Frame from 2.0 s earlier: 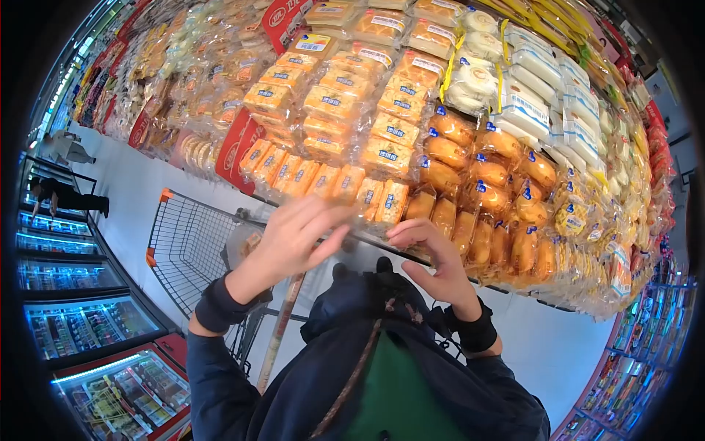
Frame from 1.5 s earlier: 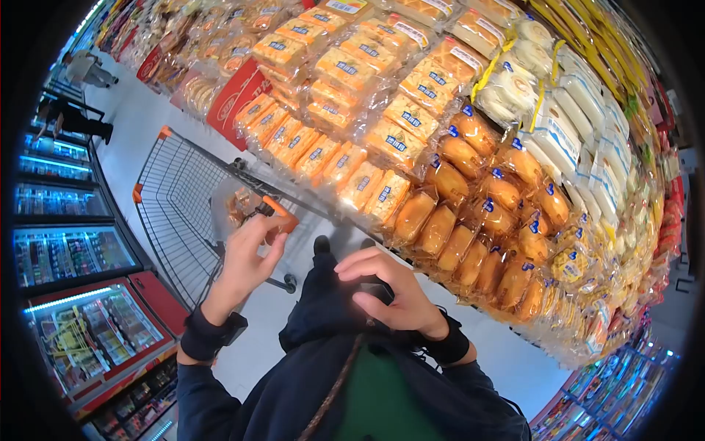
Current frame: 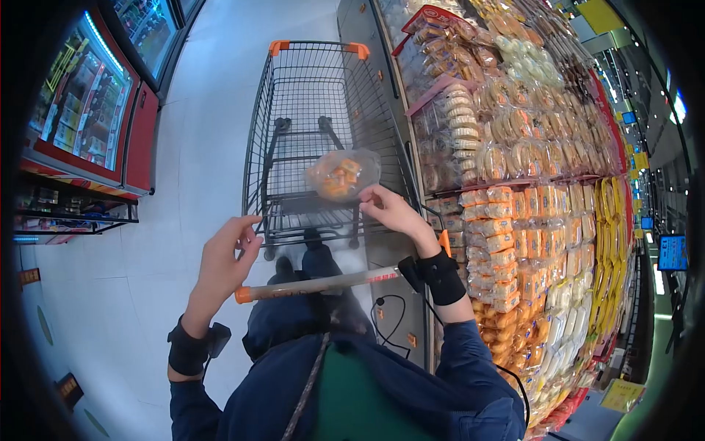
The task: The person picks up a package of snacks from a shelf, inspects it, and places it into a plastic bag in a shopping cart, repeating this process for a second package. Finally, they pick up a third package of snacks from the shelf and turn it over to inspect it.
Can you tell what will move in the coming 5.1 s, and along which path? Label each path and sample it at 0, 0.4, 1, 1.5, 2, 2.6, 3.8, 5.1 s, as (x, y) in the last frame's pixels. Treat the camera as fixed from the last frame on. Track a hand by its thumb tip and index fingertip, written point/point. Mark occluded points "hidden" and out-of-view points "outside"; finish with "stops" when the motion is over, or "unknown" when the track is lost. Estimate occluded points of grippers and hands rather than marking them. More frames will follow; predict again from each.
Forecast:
orange wrapped sachima snack pack: hidden hidden hidden (338, 187) (340, 180) (390, 206) (474, 388) (478, 412)
left hand: (256, 240)/(258, 220) (268, 205)/(268, 187) (297, 166)/(299, 153) (302, 170)/(302, 161) (303, 182)/(306, 168) (317, 258)/(325, 238) (467, 392)/(471, 375) (465, 409)/(475, 418)
right hand: (362, 207)/(362, 197) (349, 182)/(347, 176) (339, 176)/(340, 168) (336, 170)/(340, 165) (340, 184)/(345, 174) (385, 225)/(394, 193) (471, 399)/(490, 380) (468, 421)/(495, 403)

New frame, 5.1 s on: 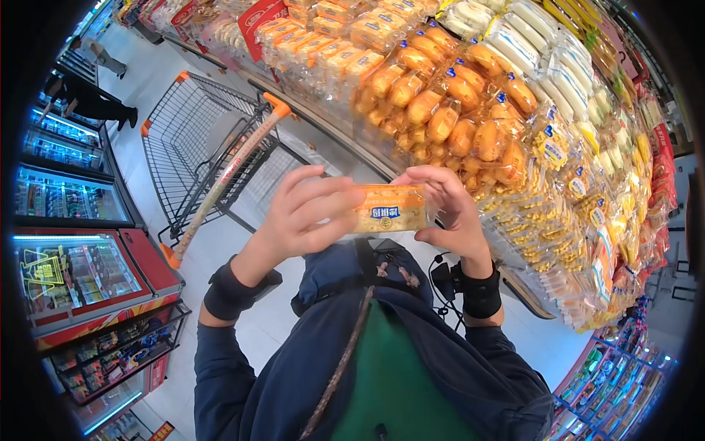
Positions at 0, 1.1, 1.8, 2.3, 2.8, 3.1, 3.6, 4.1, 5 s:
orange wrapped sachima snack pack: (386, 209) (365, 208) (387, 185) (386, 190) (384, 205) (386, 206) (379, 170) outside (428, 20)
left hand: (347, 216)/(349, 218) (382, 242)/(385, 188) (360, 209)/(359, 166) (360, 215)/(357, 171) (374, 228)/(371, 188) (386, 224)/(391, 182) (382, 141)/(398, 96) outside outside
right hand: (409, 242)/(408, 170) (403, 215)/(387, 199) (403, 212)/(408, 169) (412, 217)/(415, 170) (414, 230)/(420, 183) (418, 230)/(427, 184) (413, 161)/(421, 118) (414, 101)/(414, 81) (416, 108)/(415, 87)

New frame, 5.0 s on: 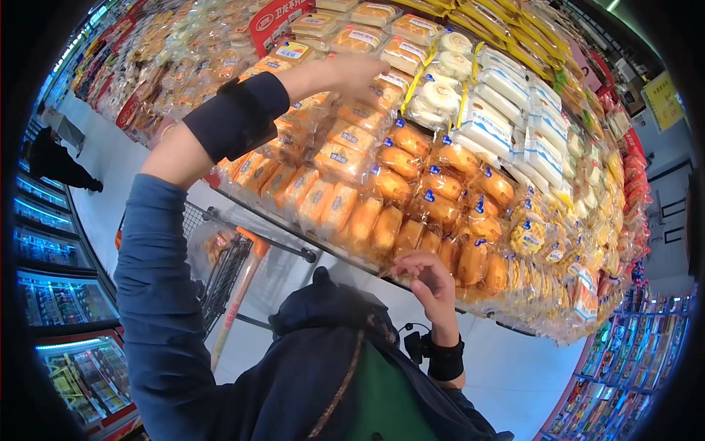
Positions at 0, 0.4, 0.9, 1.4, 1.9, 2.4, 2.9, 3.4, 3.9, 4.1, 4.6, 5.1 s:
orange wrapped sachima snack pack: (383, 87) (366, 92) stops
orange wrapped sachima snack pack: hidden hidden hidden hidden hidden hidden hidden hidden hidden (220, 257) (228, 258) (194, 260)
left hand: (371, 99)/(382, 71) (418, 79)/(423, 41) (334, 292)/(334, 268) (309, 350)/(299, 333) (234, 382)/(221, 370) (186, 384)/(176, 373) (171, 387)/(160, 377) (155, 347)/(149, 340) (152, 314)/(150, 308) (155, 307)/(154, 302) (160, 309)/(159, 305) (147, 341)/(143, 333)
right hand: (408, 282)/(403, 262) (416, 299)/(407, 278) (428, 329)/(423, 313) (397, 352)/(386, 344) (294, 378)/(279, 372) (219, 373)/(212, 367) (182, 313)/(179, 309) (205, 259)/(208, 256) (212, 262)/(213, 261) (215, 262)/(216, 261) (229, 263)/(230, 261) (197, 270)/(197, 261)

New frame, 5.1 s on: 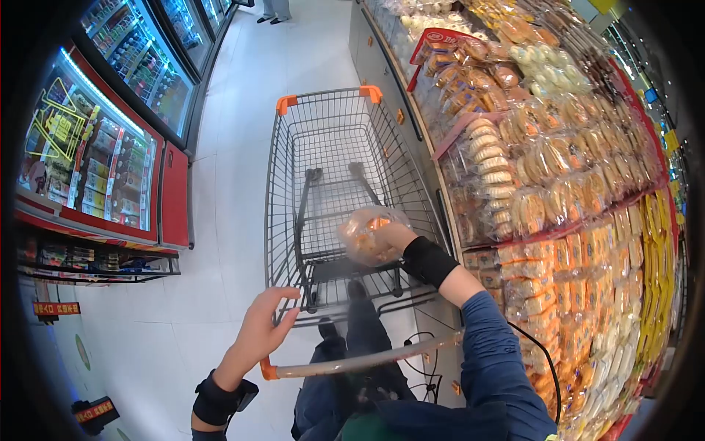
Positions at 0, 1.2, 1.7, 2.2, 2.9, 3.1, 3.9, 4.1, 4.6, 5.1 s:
orange wrapped sachima snack pack: (377, 240) (331, 364) (344, 365) (382, 373) (461, 374) (466, 378) (492, 386) (554, 330) (582, 278) (584, 279)
left hand: (295, 311)/(295, 295) outside/(270, 432) outside/(296, 432) outside outside/(494, 433) outside/(501, 432) (530, 432)/(551, 430) (577, 392)/(594, 389) (597, 327)/(610, 325) (597, 323)/(613, 320)
right hand: (375, 256)/(374, 241) outside/(311, 429) outside outside outside/(509, 436) outside/(510, 431) (534, 436)/(541, 422) (538, 435)/(543, 421) (529, 432)/(534, 422) (527, 429)/(532, 419)

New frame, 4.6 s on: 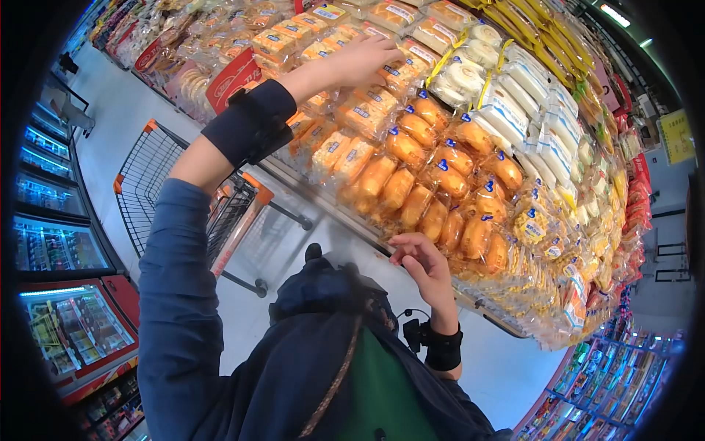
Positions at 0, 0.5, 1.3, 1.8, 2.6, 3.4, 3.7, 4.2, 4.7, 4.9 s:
left hand: (382, 79)/(399, 60) (382, 76)/(400, 54) (365, 174)/(379, 143) (292, 251)/(286, 229) (184, 321)/(171, 308) (154, 337)/(143, 328) (143, 313)/(135, 303) (137, 277)/(133, 267) (143, 268)/(140, 260) (143, 269)/(141, 260)
right hand: (404, 258)/(396, 240) (400, 255)/(392, 238) (404, 260)/(399, 243) (371, 281)/(360, 271) (236, 305)/(228, 300) (168, 237)/(170, 233) (186, 211)/(191, 208) (220, 218)/(220, 216) stops

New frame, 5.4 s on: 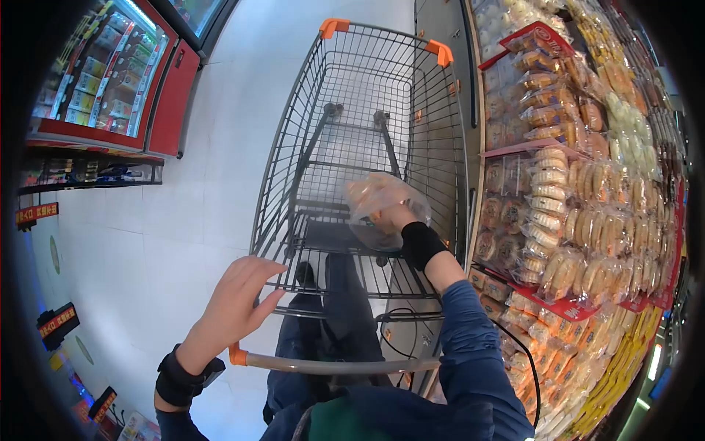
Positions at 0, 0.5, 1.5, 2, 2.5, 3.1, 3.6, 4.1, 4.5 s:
orange wrapped sachima snack pack: (379, 206) (392, 324) outside outside outside outside outside outside (548, 413)
left hand: (278, 292)/(280, 270) (273, 388)/(269, 371) outside outside outside outside outside (519, 439)/outside (543, 408)/(556, 414)
right hand: (375, 218)/(377, 209) (388, 345)/(390, 293) outside outside outside outside outside outside outside

